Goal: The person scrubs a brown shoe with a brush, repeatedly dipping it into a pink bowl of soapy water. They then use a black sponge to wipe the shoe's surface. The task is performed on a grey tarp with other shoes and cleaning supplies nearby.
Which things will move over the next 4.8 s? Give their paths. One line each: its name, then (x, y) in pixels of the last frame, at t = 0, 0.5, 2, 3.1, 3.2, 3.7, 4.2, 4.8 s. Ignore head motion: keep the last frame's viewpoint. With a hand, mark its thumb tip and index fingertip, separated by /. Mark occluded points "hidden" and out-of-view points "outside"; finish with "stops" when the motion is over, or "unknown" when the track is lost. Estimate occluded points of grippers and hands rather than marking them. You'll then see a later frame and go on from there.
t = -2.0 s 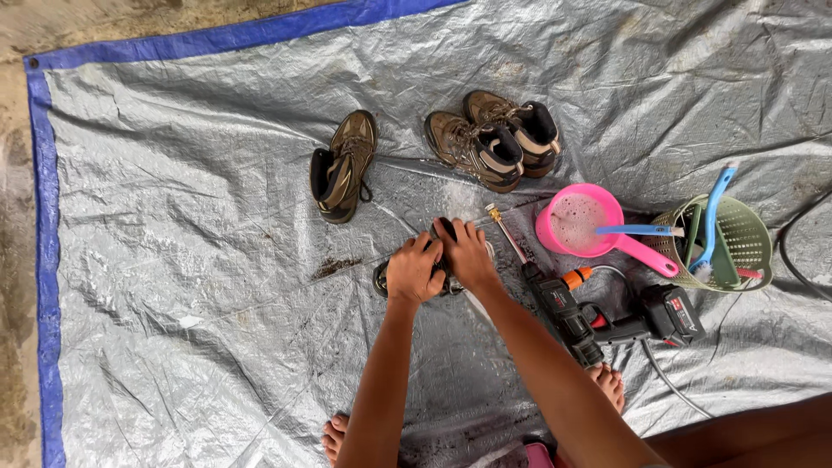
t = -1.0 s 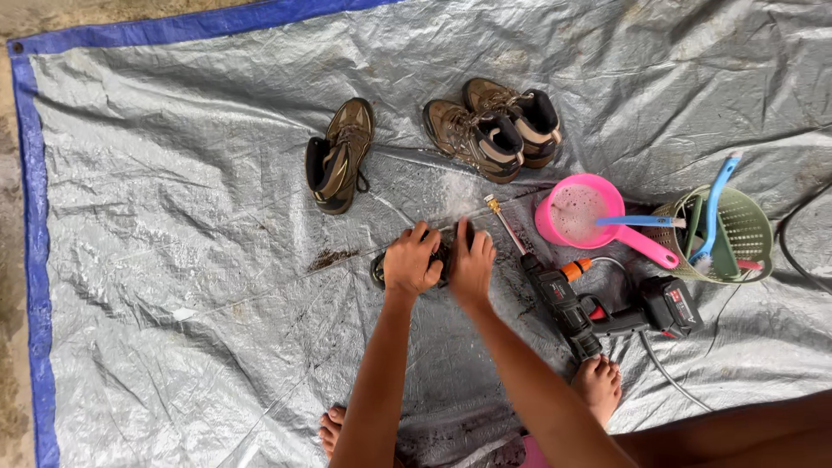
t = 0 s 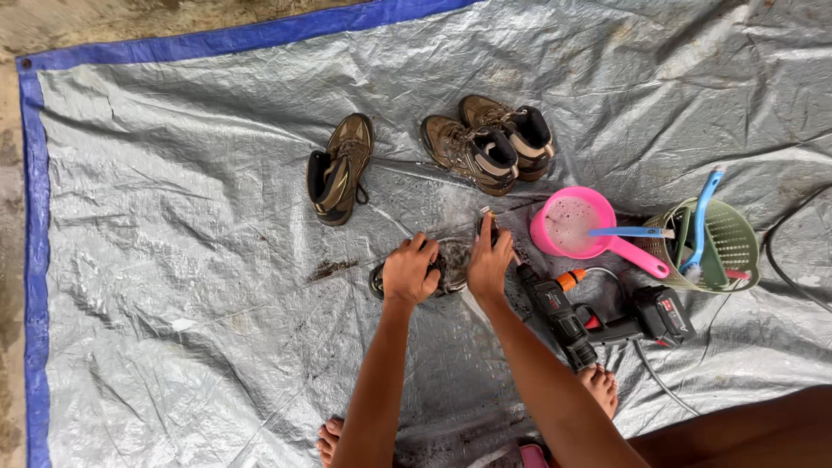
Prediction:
dark scrubbing brush: (489, 233) (491, 230) (466, 271) (468, 275) (461, 253) (454, 240) (461, 235) (440, 243)
left hand: (438, 270)/(430, 260) (439, 268)/(431, 259) (437, 268)/(430, 259) (438, 270)/(430, 262) (437, 270)/(430, 261) (439, 271)/(430, 262) (433, 278)/(432, 250) (438, 297)/(436, 257)
right hand: (479, 236)/(487, 215) (482, 230)/(492, 210) (455, 277)/(458, 254) (457, 279)/(456, 257) (455, 259)/(451, 239) (447, 247)/(438, 239) (455, 246)/(446, 233) (439, 260)/(422, 244)

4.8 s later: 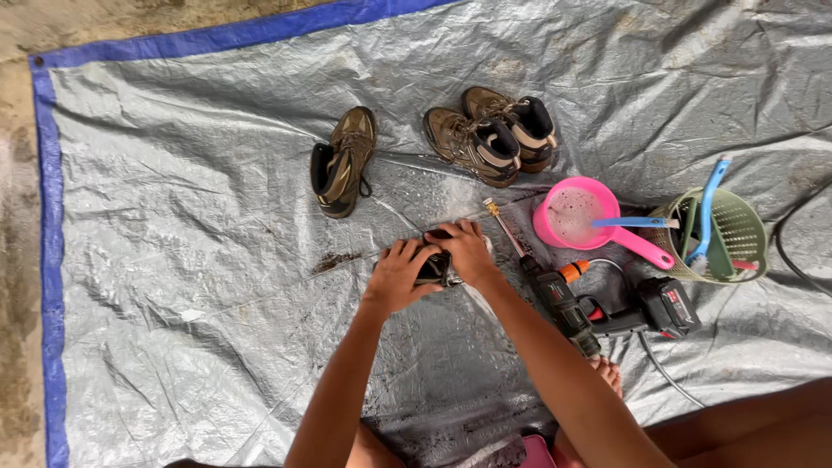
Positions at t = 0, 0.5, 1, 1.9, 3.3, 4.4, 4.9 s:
dark scrubbing brush: (443, 235) (448, 236) (464, 238) (483, 250) (468, 267) (458, 268) (463, 234)
left hand: (440, 287)/(438, 248) (438, 279)/(436, 241) (438, 281)/(436, 238) (440, 280)/(438, 236) (439, 283)/(435, 236) stops
right hand: (442, 252)/(425, 236) (447, 249)/(432, 244) (469, 251)/(447, 233) (497, 250)/(475, 234) (476, 272)/(461, 267) (463, 276)/(448, 270) (470, 250)/(465, 226)

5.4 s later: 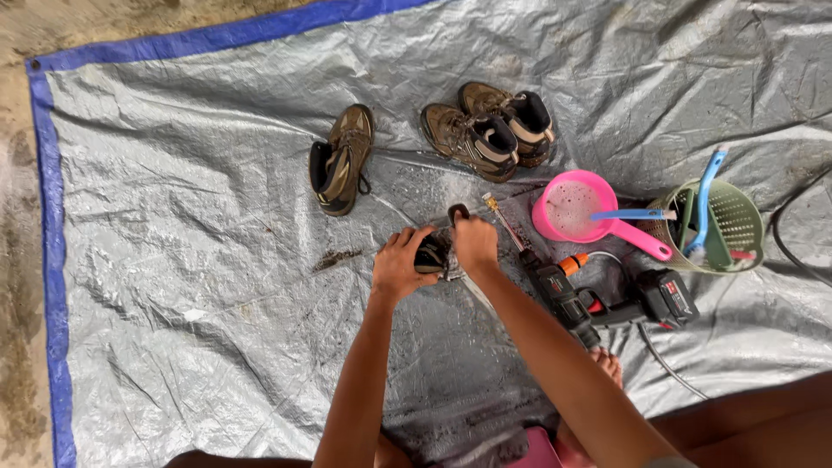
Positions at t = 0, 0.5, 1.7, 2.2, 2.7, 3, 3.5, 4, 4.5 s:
dark scrubbing brush: (460, 218) (465, 219) (472, 266) (472, 254) (474, 259) (469, 222) (468, 226) (471, 239) (467, 239)
left hand: (435, 276)/(431, 229) (433, 274)/(431, 227) (436, 277)/(431, 229) (434, 277)/(431, 229) (434, 277)/(431, 228) (434, 276)/(430, 228) (444, 274)/(429, 229) (444, 251)/(430, 259) (432, 246)/(422, 252)
right hand: (453, 227)/(458, 214) (458, 232)/(464, 215) (461, 273)/(465, 257) (462, 265)/(467, 250) (462, 269)/(467, 254) (459, 231)/(466, 217) (459, 236)/(465, 221) (466, 252)/(468, 234) (470, 250)/(466, 228)

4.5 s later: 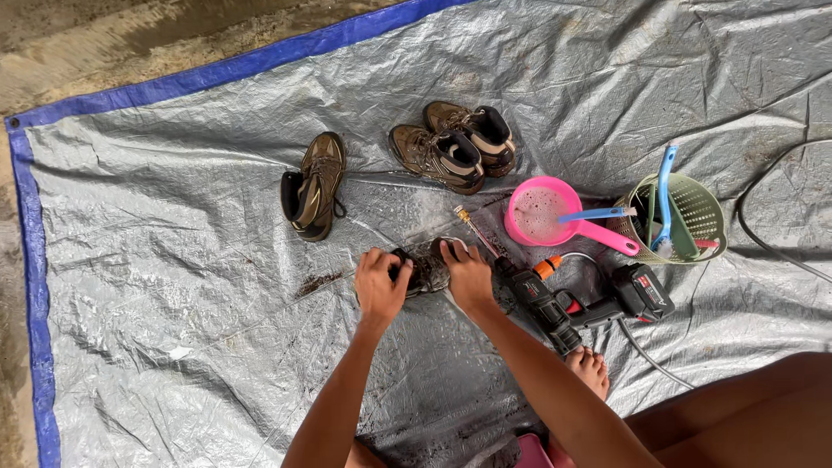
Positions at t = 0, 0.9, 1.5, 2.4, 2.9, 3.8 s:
dark scrubbing brush: (445, 252) (532, 211) (535, 199) (432, 257) (418, 265) (419, 269)
left hand: (408, 262)/(398, 270) (415, 268)/(403, 274) (414, 264)/(404, 273) (406, 264)/(398, 272) (408, 278)/(405, 275) (409, 272)/(394, 289)
right hand: (449, 263)/(442, 242) (525, 225)/(536, 211) (524, 209)/(543, 190) (439, 266)/(421, 244) (422, 272)/(406, 253) (427, 273)/(406, 255)

